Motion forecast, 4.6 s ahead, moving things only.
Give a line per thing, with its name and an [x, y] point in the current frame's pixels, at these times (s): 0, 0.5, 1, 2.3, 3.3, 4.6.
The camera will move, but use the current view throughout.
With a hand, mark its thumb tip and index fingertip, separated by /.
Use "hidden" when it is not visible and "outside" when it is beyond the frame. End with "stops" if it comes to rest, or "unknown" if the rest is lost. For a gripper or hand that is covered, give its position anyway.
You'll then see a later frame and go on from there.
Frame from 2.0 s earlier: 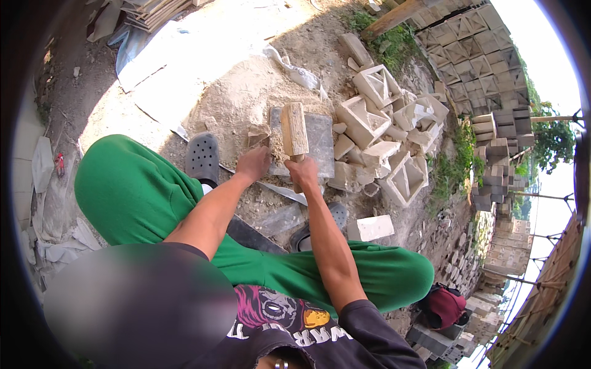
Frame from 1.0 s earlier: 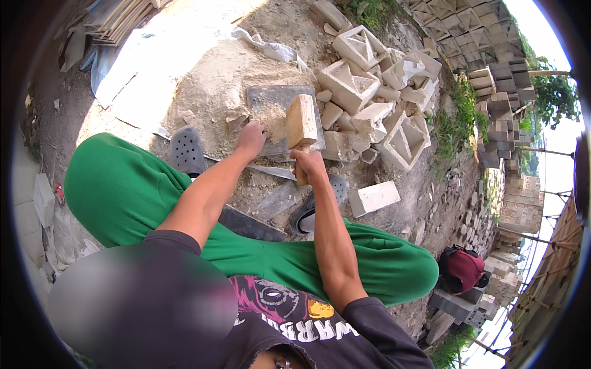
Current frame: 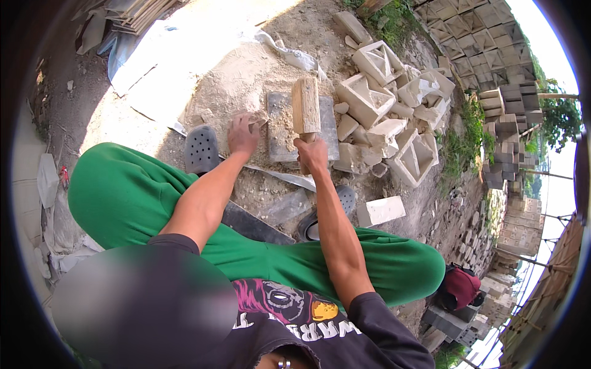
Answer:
wooden block mallet: [306, 110] [305, 106] [296, 109] [306, 122] [309, 125] [309, 105]
small broken concrete chunk: [258, 120] [257, 121] [255, 121] [256, 118] [284, 120] [281, 125]
left hand: [256, 125]/[250, 115] [255, 128]/[247, 115] [254, 129]/[245, 116] [260, 116]/[246, 114] [278, 128]/[281, 113] [274, 130]/[277, 120]

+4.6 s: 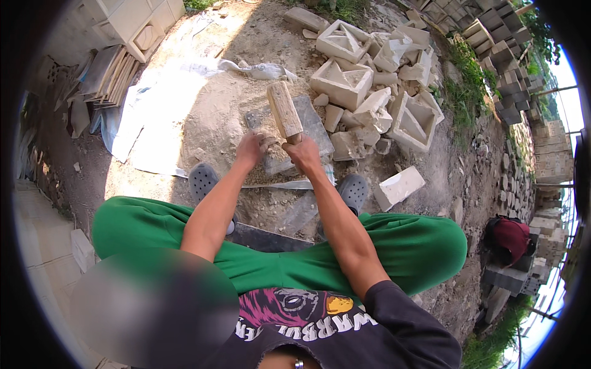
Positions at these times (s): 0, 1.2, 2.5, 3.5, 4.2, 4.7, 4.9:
wooden block mallet: [284, 113] [288, 129] [282, 117] [285, 116] [281, 122] [282, 130] [293, 126]
right hand: [285, 146]/[291, 145] [290, 157]/[297, 161] [280, 148]/[285, 152] [281, 150]/[288, 153] [284, 151]/[292, 154] [285, 160]/[293, 164] [289, 156]/[293, 162]

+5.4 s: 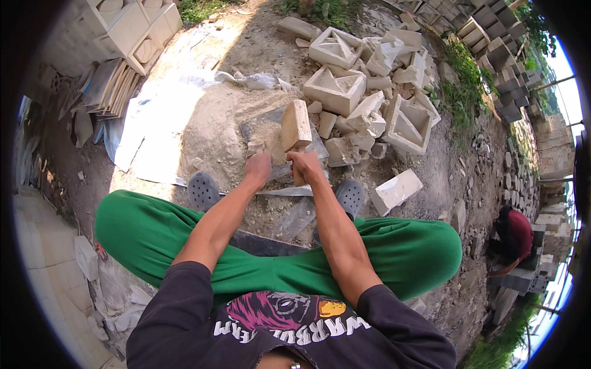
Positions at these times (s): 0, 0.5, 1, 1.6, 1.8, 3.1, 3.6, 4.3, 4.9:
wooden block mallet: [296, 129] [296, 128] [283, 137] [281, 135] [277, 124] [281, 134] [278, 137] [274, 119] [278, 120]
left hand: [267, 159]/[266, 157] [266, 144]/[266, 137] [261, 151]/[255, 143] [261, 150]/[258, 144] [258, 153]/[256, 144] [261, 149]/[258, 134] [256, 152]/[256, 134] [259, 151]/[254, 137] [262, 152]/[257, 142]
right hand: [288, 157]/[292, 162] [289, 157]/[293, 163] [286, 164]/[294, 168] [284, 165]/[291, 168] [278, 158]/[283, 160] [286, 164]/[292, 165] [283, 165]/[289, 168] [275, 151]/[282, 155] [276, 153]/[284, 155]

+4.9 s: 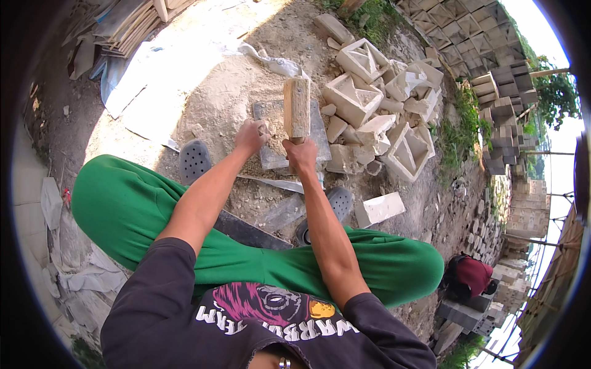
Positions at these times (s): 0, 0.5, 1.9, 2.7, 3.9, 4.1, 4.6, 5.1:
wooden block mallet: [296, 111] [300, 108] [297, 112] [283, 123] [290, 106] [288, 119] [295, 117] [292, 129]
right hand: [285, 142]/[290, 147] [288, 142]/[292, 146] [288, 145]/[292, 149] [282, 152]/[288, 154] [282, 141]/[288, 146] [279, 150]/[286, 152] [277, 148]/[283, 150] [283, 156]/[288, 159]

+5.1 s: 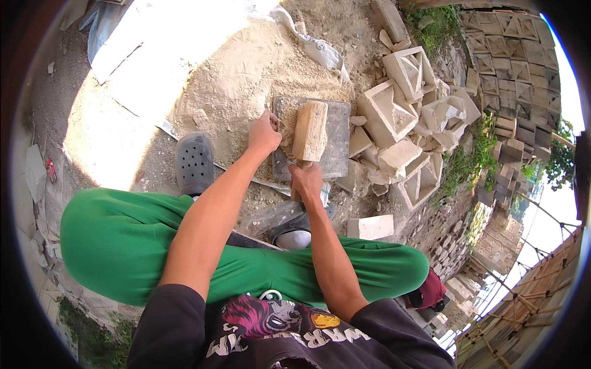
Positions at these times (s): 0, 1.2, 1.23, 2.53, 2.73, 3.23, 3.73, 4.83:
wooden block mallet: [310, 134] [307, 128] [313, 127] [318, 130] [294, 141] [277, 146] [310, 133] [304, 126]
small broken concrete chunk: hidden [270, 118] [272, 118] [282, 109] [255, 96] [239, 108] [254, 117] [276, 117]
left hand: [278, 133]/[274, 122] [270, 125]/[266, 111] [272, 125]/[268, 111] [281, 119]/[276, 103] [264, 105]/[252, 92] [247, 115]/[234, 102] [261, 125]/[253, 108] [280, 124]/[268, 113]
right hand: [294, 164]/[298, 166] [284, 159]/[283, 163] [287, 157]/[286, 162] [296, 164]/[297, 168] [286, 181]/[290, 181] [283, 183]/[290, 181] [299, 169]/[302, 175] [292, 159]/[297, 163]

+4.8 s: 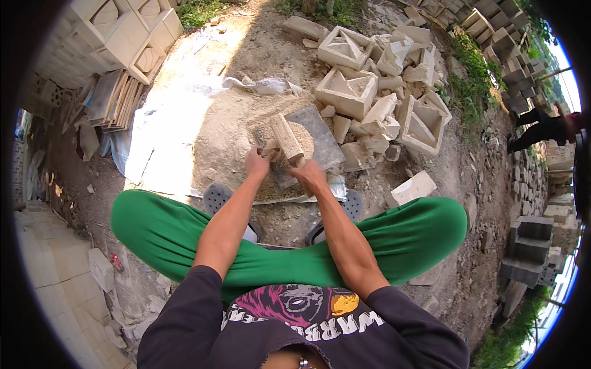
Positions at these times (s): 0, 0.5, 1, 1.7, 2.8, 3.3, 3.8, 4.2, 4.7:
wooden block mallet: [286, 141] [291, 139] [286, 135] [292, 128] [289, 145] [286, 138] [292, 137] [292, 124] [289, 123]
right hand: [292, 171]/[300, 173] [292, 169]/[298, 173] [288, 166]/[295, 170] [288, 162]/[293, 166] [289, 172]/[296, 174] [287, 168]/[294, 172] [288, 169]/[294, 173] [287, 159]/[293, 163] [286, 156]/[292, 162]

